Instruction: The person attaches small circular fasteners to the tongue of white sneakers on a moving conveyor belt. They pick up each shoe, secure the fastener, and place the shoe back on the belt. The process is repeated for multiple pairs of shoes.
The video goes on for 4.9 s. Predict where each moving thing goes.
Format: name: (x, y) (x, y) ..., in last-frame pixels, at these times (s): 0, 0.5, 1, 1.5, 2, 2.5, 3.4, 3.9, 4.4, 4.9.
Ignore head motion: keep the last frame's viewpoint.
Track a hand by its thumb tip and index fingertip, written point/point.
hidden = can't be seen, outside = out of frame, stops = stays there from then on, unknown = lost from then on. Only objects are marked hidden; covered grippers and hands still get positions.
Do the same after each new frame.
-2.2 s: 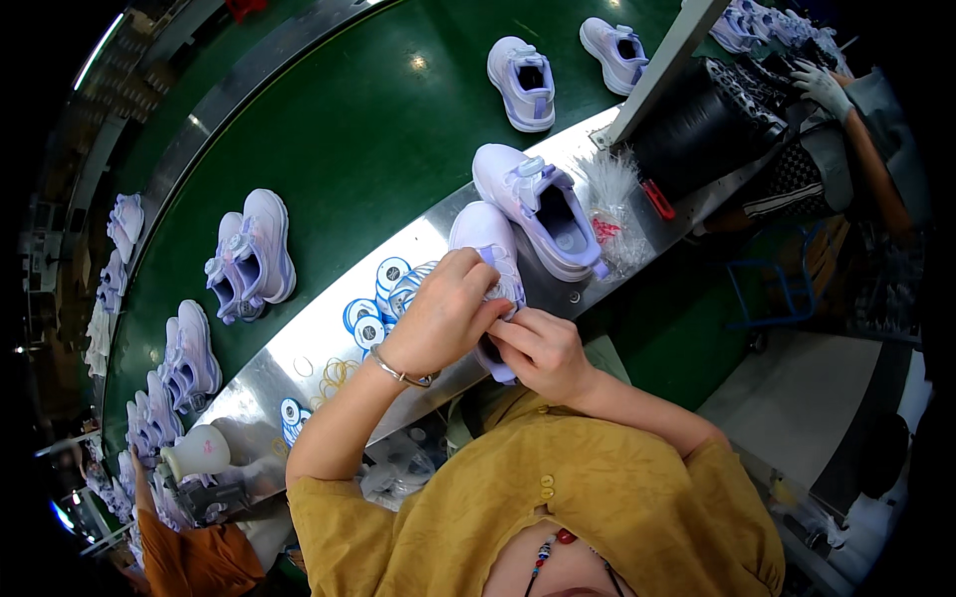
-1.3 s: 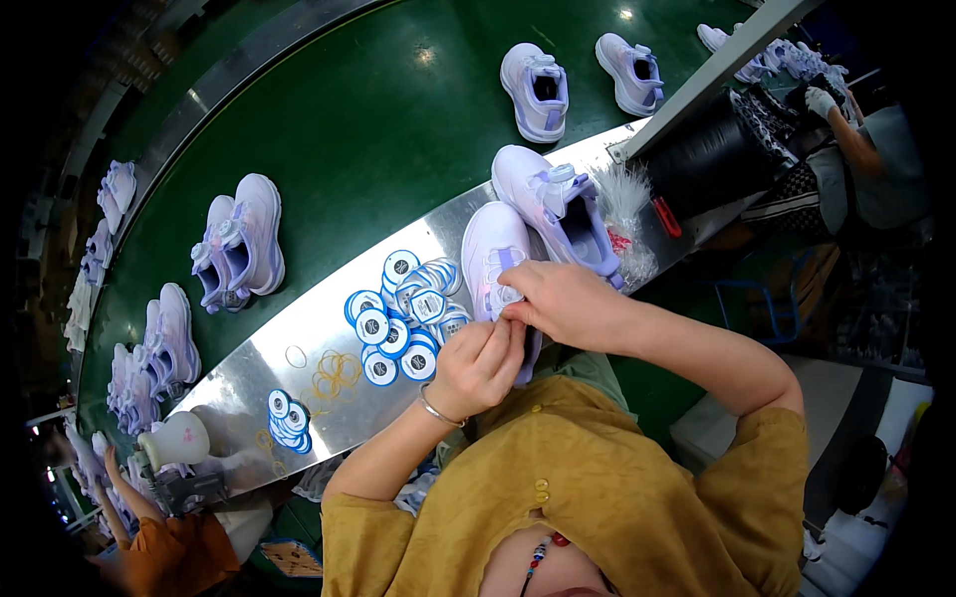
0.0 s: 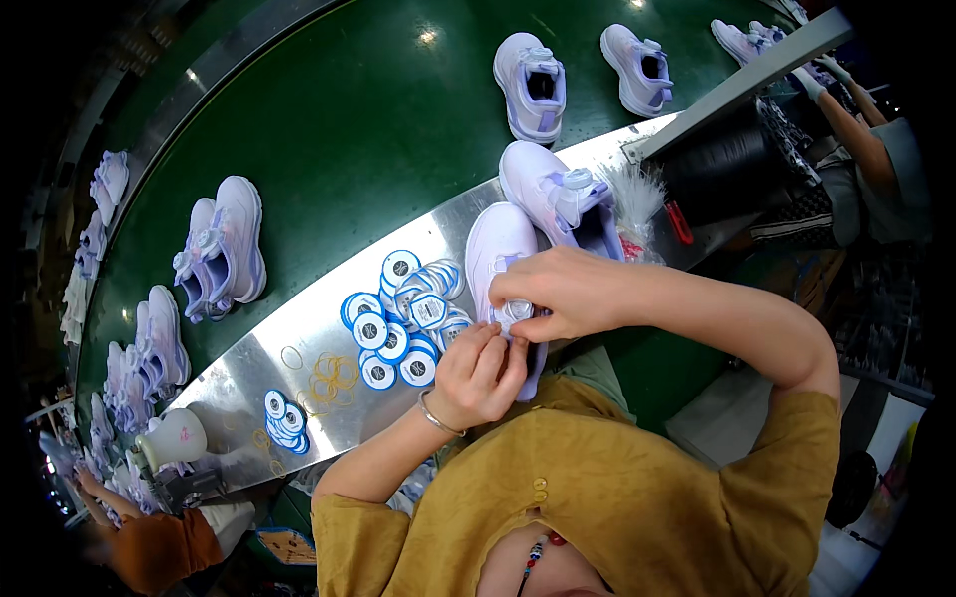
white and lavender sneaker: (503, 276) (504, 278) (509, 282) (514, 271) (498, 220) (518, 205) stops
white and lavender sneaker: (562, 204) (562, 204) (562, 204) (562, 204) (567, 233) (564, 238) (584, 233) (596, 247) (604, 248) (610, 244)
left hand: (510, 345)/(520, 337) (506, 339)/(513, 312) (504, 332)/(502, 293) (506, 322)/(516, 281) (487, 253)/(509, 207) (575, 267)/(576, 212) (593, 273)/(619, 240) (633, 257)/(640, 243) (650, 265)/(652, 240) (665, 254)/(666, 234)
right hand: (519, 331)/(510, 299) (537, 316)/(511, 296) (546, 314)/(530, 271) (530, 316)/(538, 283) (611, 301)/(619, 286) (609, 265)/(616, 229) (630, 288)/(639, 254) (628, 301)/(630, 279) (636, 302)/(639, 276) (646, 299)/(650, 272)

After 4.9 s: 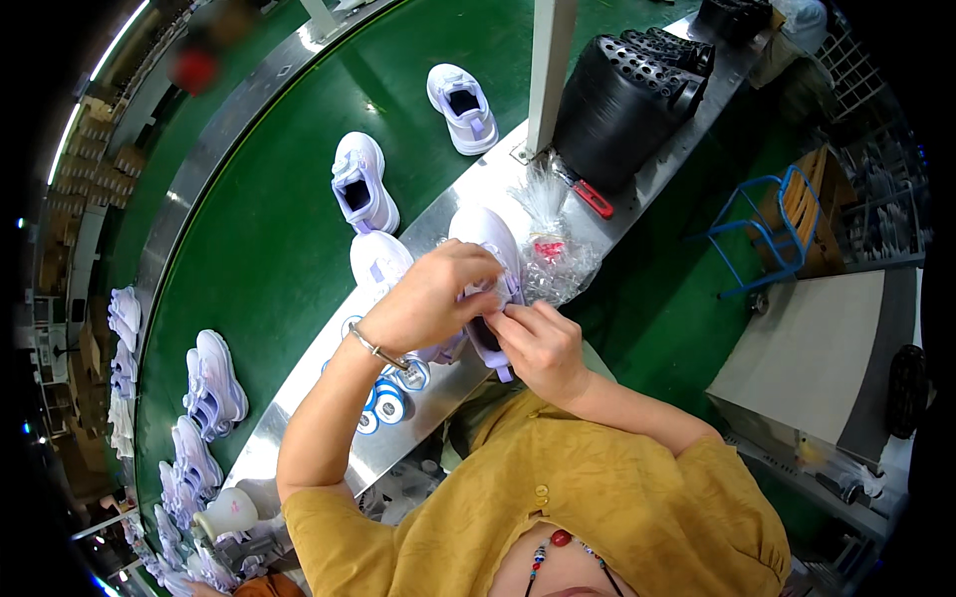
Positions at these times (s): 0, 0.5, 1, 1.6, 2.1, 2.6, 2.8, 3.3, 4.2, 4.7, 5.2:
white and lavender sneaker: (385, 272) (385, 272) (385, 272) (385, 272) (385, 272) (385, 272) (385, 272) (385, 272) (385, 272) (385, 272) (435, 267)
white and lavender sneaker: (491, 276) (496, 268) (503, 261) (510, 254) (512, 249) (512, 250) (510, 247) (510, 244) (509, 236) (515, 235) (522, 230)
left hand: (496, 291)/(494, 270) (479, 281)/(479, 264) (507, 279)/(501, 265) (515, 273)/(505, 255) (502, 270)/(489, 246) (522, 305)/(520, 274) (526, 305)/(524, 276) (525, 293)/(524, 273) (524, 290)/(525, 271) (515, 279)/(516, 232) (490, 303)/(476, 289)
right hand: (505, 332)/(493, 310) (512, 324)/(497, 303) (517, 315)/(505, 298) (524, 306)/(511, 289) (529, 304)/(522, 281) (521, 267)/(506, 247) (516, 267)/(510, 241) (525, 268)/(512, 246) (526, 260)/(535, 241) (526, 254)/(527, 239) (552, 316)/(550, 290)

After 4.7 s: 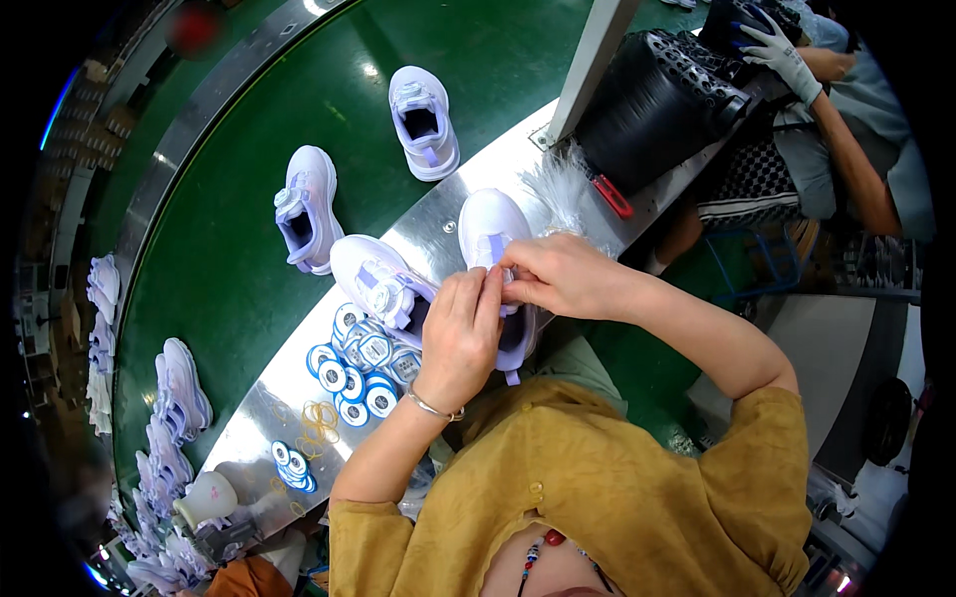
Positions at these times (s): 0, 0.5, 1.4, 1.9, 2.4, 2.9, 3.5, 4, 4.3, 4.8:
white and lavender sneaker: (385, 291) (404, 287) (216, 299) (206, 315) stops
white and lavender sneaker: (497, 269) (506, 267) (246, 274) (234, 285) stops
white and lavender sneaker: (308, 209) (308, 209) (308, 209) (264, 238) (382, 117) (378, 131) stops
white and lavender sneaker: (423, 122) (423, 122) (423, 122) (403, 125) (434, 101) (420, 107) stops
thin clear plastic loop fastener: hidden hidden hidden hidden hidden hidden (518, 157) (498, 145) (506, 240) (477, 270)
left hand: (492, 313)/(499, 266) (462, 340)/(448, 325) (242, 325)/(235, 317) (313, 264)/(296, 234) (423, 150)/(407, 135) (520, 226)/(517, 205) (556, 247)/(546, 209) (541, 253)/(535, 219) (397, 320)/(392, 313) (382, 330)/(377, 324)
right hand: (507, 289)/(511, 268) (528, 360)/(530, 333) (266, 298)/(260, 291) (409, 168)/(392, 139) (451, 118)/(458, 106) (525, 170)/(532, 164) (521, 147)/(517, 151) (506, 153)/(501, 153) (502, 255)/(503, 249) (403, 287)/(410, 270)

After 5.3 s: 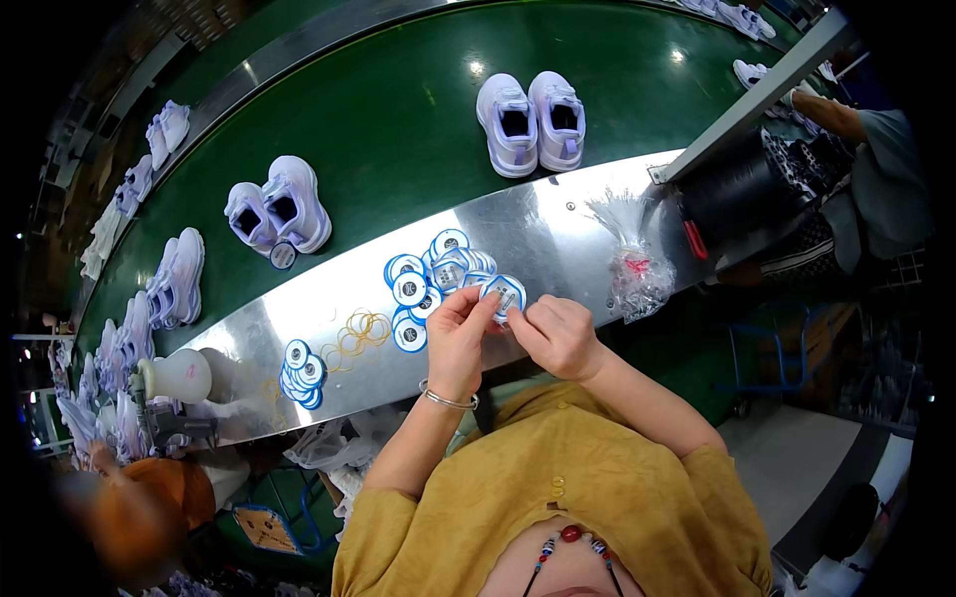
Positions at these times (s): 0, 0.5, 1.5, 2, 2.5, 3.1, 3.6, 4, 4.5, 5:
white and lavender sneaker: (508, 125) (508, 125) (508, 125) (508, 125) (508, 125) (508, 125) (508, 125) (490, 111) stops
white and lavender sneaker: (557, 121) (557, 121) (557, 121) (557, 121) (557, 121) (557, 121) (557, 121) (545, 97) (553, 83) (555, 68)
round blue and white tag: hidden hidden (422, 272) (426, 276) (472, 257) (507, 256) (509, 233) hidden hidden hidden
thin clear plastic loop fastener: (509, 313) (517, 285) (495, 321) (518, 292) (502, 260) (515, 243) (517, 226) hidden hidden hidden
left hand: (489, 293)/(494, 289) (508, 292)/(501, 288) (480, 319)/(479, 324) (430, 277)/(412, 288) (469, 256)/(457, 252) (492, 249)/(498, 248) (502, 217)/(497, 205) (500, 149)/(491, 141) (494, 154)/(494, 159) (487, 152)/(489, 156)
right hand: (521, 324)/(516, 312) (530, 291)/(531, 289) (506, 324)/(514, 321) (517, 288)/(525, 290) (506, 261)/(514, 266) (520, 252)/(520, 250) (525, 230)/(523, 232) (531, 142)/(530, 146) (532, 159)/(531, 157) (512, 154)/(509, 149)

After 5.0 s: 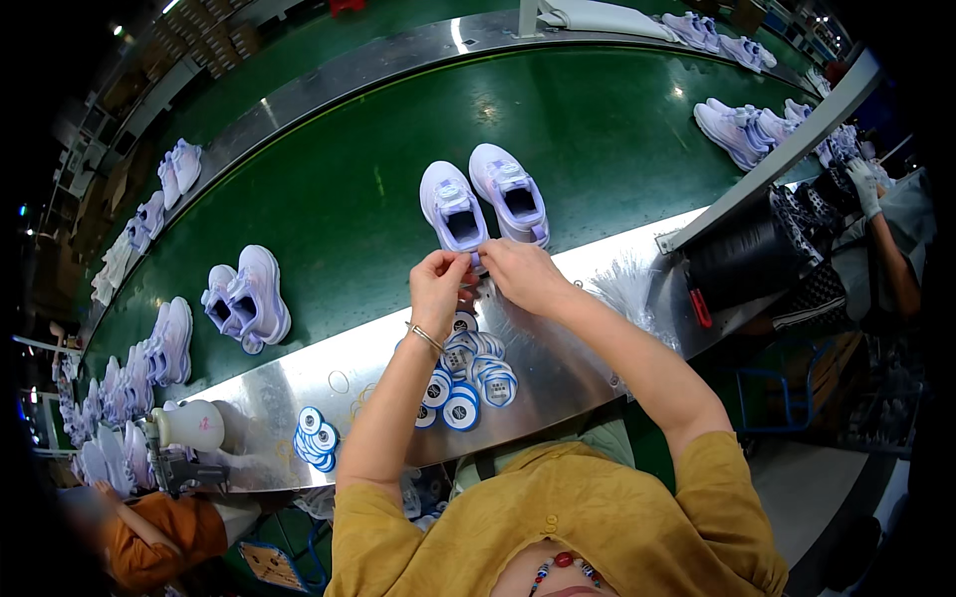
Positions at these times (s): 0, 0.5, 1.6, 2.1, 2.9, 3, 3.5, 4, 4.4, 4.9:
white and lavender sneaker: (454, 212) (443, 209) (443, 209) (443, 209) (427, 222) (428, 219) (387, 208) stops
white and lavender sneaker: (509, 196) (509, 196) (509, 196) (509, 196) (477, 202) (479, 202) (435, 209) stops
round blue and white tag: hidden hidden (459, 268) (455, 272) (420, 269) (416, 269) (399, 267) stops
thin clear plastic loop fastener: hidden (477, 233) (462, 239) (454, 251) hidden hidden hidden hidden hidden hidden
thin clear plastic loop fastener: hidden hidden hidden hidden hidden hidden hidden (651, 246) (706, 212) (659, 269)
left hand: (465, 255)/(467, 259) (478, 243)/(482, 243) (452, 248)/(455, 231) (454, 259)/(448, 225) (447, 265)/(422, 232) (449, 262)/(430, 238) (407, 265)/(382, 238) (631, 318)/(634, 292) (658, 326)/(654, 293) (631, 333)/(631, 298)
right hand: (489, 258)/(487, 252) (480, 232)/(476, 233) (467, 232)/(471, 235) (458, 250)/(464, 249) (487, 238)/(490, 225) (497, 241)/(498, 225) (578, 231)/(574, 217) (653, 245)/(655, 246) (707, 211)/(705, 212) (669, 266)/(660, 266)

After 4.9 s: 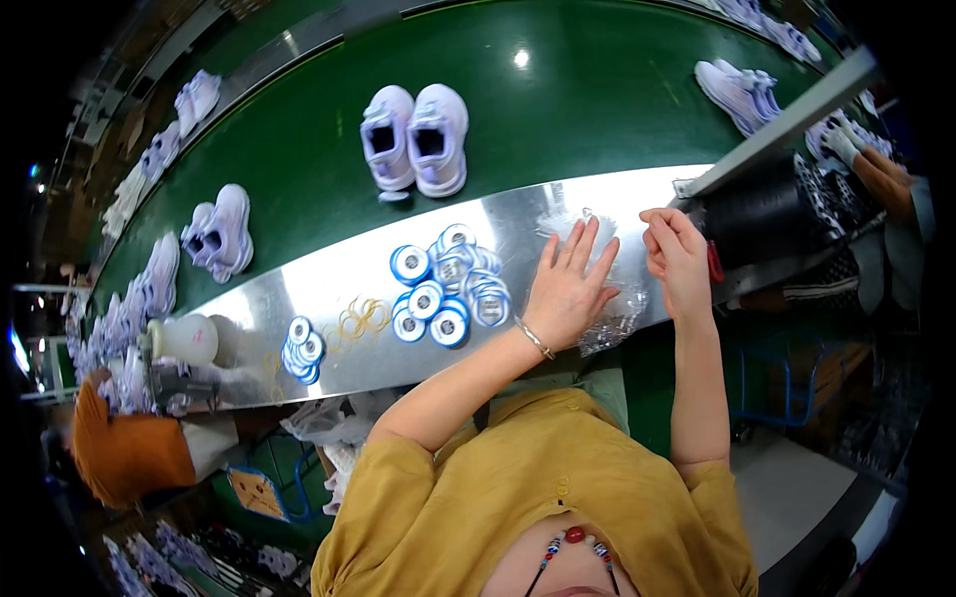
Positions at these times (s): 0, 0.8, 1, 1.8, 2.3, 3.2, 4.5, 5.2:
round blue and white tag: hidden (499, 294) (499, 287) (488, 271) (478, 281) (464, 339) hidden hidden
round blue and white tag: hidden hidden hidden hidden hidden (438, 316) (440, 299) (457, 291)
thin clear plastic loop fastener: (644, 218) (528, 272) (508, 281) (501, 269) (489, 276) (452, 336) (449, 275) (465, 290)
left hand: (607, 286)/(610, 247) (463, 321)/(459, 305) (465, 306)/(461, 286) (486, 281)/(485, 278) (482, 286)/(480, 284) (452, 334)/(456, 339) (433, 306)/(437, 281) (454, 294)/(446, 289)
right hand: (655, 217)/(645, 215) (504, 294)/(522, 288) (510, 284)/(522, 291) (508, 275)/(515, 277) (499, 280)/(504, 279) (459, 350)/(460, 340) (457, 281)/(457, 275) (471, 299)/(475, 299)

